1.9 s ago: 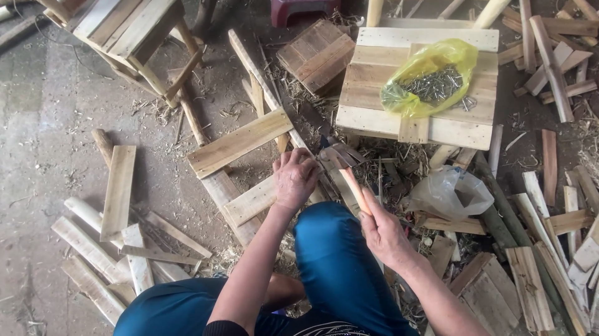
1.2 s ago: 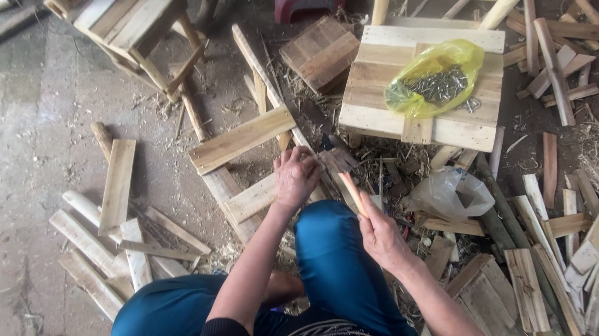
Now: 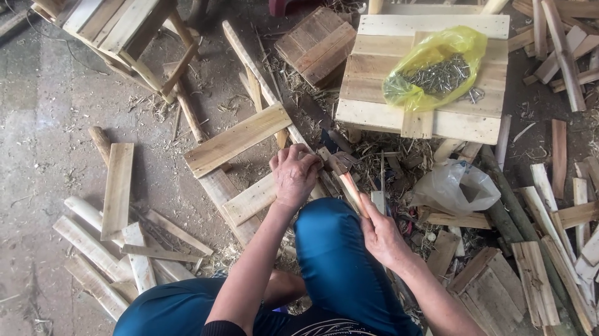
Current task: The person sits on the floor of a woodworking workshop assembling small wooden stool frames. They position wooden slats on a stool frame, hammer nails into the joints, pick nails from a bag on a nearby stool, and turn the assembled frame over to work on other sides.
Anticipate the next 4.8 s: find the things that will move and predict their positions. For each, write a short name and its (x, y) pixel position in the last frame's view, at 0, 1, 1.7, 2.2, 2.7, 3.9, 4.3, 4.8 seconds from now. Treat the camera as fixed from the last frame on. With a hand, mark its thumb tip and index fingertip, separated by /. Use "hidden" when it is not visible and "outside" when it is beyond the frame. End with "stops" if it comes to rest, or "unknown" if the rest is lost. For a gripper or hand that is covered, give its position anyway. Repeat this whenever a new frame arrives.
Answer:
claw hammer with wooden handle and black grip: (354, 192) (355, 190) (355, 188) (351, 185) (355, 185) (349, 189) (347, 186) (344, 185)
left hand: (316, 167)/(318, 160) (317, 165)/(316, 159) (316, 167)/(315, 162) (320, 167)/(316, 162) (317, 168)/(315, 165) (313, 173)/(309, 151) stops
right hand: (362, 221)/(362, 191) (361, 218)/(364, 191) (358, 214)/(363, 185) (358, 214)/(359, 186) (361, 214)/(364, 186) (355, 217)/(357, 186) (353, 215)/(354, 183) (351, 214)/(351, 182)

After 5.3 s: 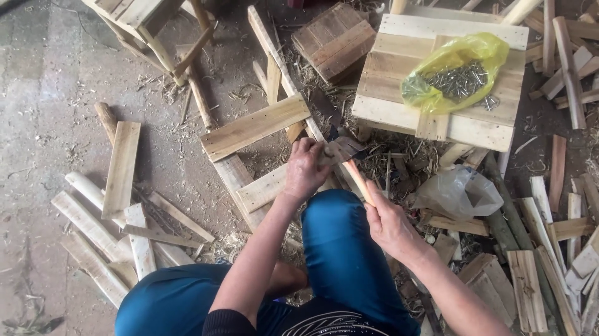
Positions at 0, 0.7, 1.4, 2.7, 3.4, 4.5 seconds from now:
claw hammer with wooden handle and black grip: (359, 180) (375, 183) (416, 203) (389, 205) (386, 209) (386, 209)
short pale wooden slat: hidden hidden (351, 178) (351, 178) (348, 177) (363, 181)
left hand: (324, 165)/(321, 141) (327, 166)/(323, 142) (328, 157)/(329, 152) (331, 156)/(327, 151) stops
right hand: (365, 209)/(366, 178) (379, 211)/(381, 181) (413, 226)/(417, 193) (377, 215)/(391, 193) (352, 201)/(360, 191) (341, 211)/(341, 200)

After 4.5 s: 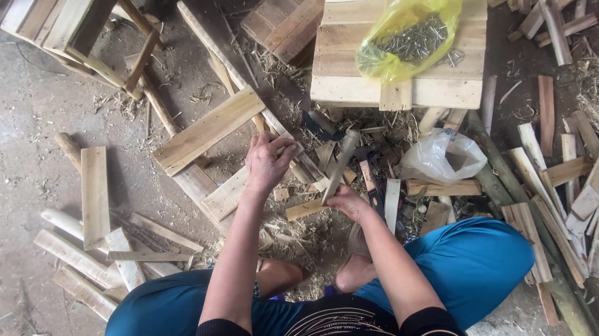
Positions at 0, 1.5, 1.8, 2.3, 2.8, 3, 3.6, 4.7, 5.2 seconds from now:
claw hammer with wooden handle and black grip: (373, 189) (373, 189) (373, 189) (373, 189) (373, 189) (373, 189) (373, 189) (372, 188) (358, 183)
short pale wooden slat: (341, 166) (317, 189) (316, 188) (316, 187) (316, 185) (315, 185) (314, 185) (301, 175) (301, 175)
left hand: (299, 150)/(294, 145) (296, 151)/(293, 145) (297, 150)/(293, 145) (297, 149)/(293, 144) (295, 150)/(289, 144) (294, 150)/(288, 144) (295, 151)/(289, 146) (292, 153)/(277, 133) (288, 158)/(275, 132)
right hand: (326, 199)/(326, 188) (317, 197)/(319, 189) (320, 199)/(324, 186) (320, 198)/(325, 185) (319, 199)/(324, 182) (319, 196)/(324, 181) (318, 197)/(321, 184) (365, 189)/(376, 187) (354, 187)/(349, 185)

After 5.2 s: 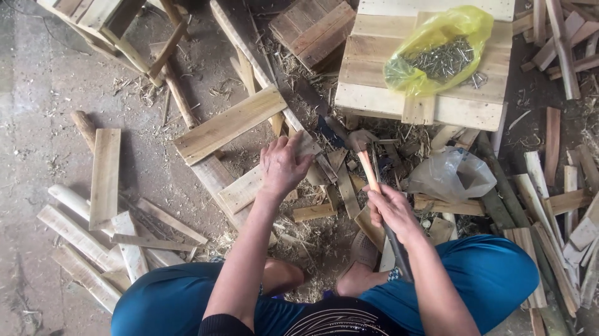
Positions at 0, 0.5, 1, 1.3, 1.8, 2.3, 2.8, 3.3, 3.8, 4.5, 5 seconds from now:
claw hammer with wooden handle and black grip: (375, 189) (357, 164) (360, 152) (354, 149) (348, 153) (350, 166) (352, 169) (357, 161) (378, 160) (351, 187) (353, 185)
left hand: (309, 157)/(299, 130) (307, 158)/(299, 131) (308, 157)/(299, 131) (308, 157)/(299, 131) (307, 156)/(298, 131) (303, 160)/(299, 130) (302, 159)/(299, 130) (309, 157)/(312, 151) stops
right hand: (370, 193)/(364, 191) (356, 176)/(351, 166) (369, 165)/(369, 150) (373, 157)/(369, 148) (373, 163)/(363, 144) (366, 181)/(364, 156) (360, 184)/(363, 159) (367, 175)/(364, 149) (368, 174)/(366, 155) (348, 202)/(356, 171) (351, 201)/(359, 170)

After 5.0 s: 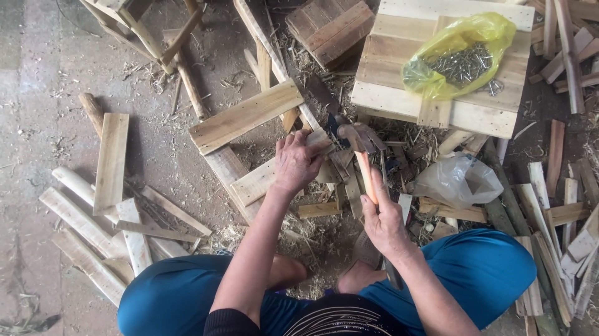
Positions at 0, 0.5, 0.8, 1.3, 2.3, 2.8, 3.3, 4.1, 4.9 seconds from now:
claw hammer with wooden handle and black grip: (369, 184) (361, 186) (370, 188) (372, 183) (356, 187) (364, 182) (363, 183) (361, 186) (366, 177)
left hand: (322, 158)/(327, 146) (323, 157)/(328, 144) (322, 157)/(327, 145) (324, 156)/(330, 142) (324, 147)/(328, 141) (329, 148)/(328, 143) (329, 148)/(328, 144) (324, 152)/(325, 140) (320, 155)/(318, 132)
right hand: (364, 200)/(375, 170) (361, 203)/(372, 173) (365, 206)/(376, 176) (368, 201)/(378, 171) (351, 203)/(361, 176) (360, 201)/(371, 171) (360, 201)/(372, 170) (358, 205)/(369, 173) (364, 198)/(373, 164)

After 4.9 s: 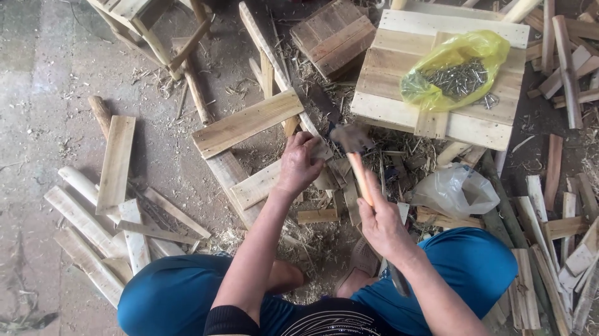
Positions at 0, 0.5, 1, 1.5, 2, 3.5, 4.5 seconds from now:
claw hammer with wooden handle and black grip: (362, 182) (364, 180) (359, 188) (367, 186) (362, 185) (368, 178) (370, 204)
left hand: (318, 160)/(317, 138) (318, 158)/(318, 137) (324, 174)/(319, 175) (311, 152)/(316, 151) stops
right hand: (360, 203)/(368, 169) (361, 201)/(370, 168) (355, 207)/(362, 176) (362, 207)/(370, 176) (361, 200)/(365, 169) (362, 199)/(370, 169) (359, 210)/(362, 197)

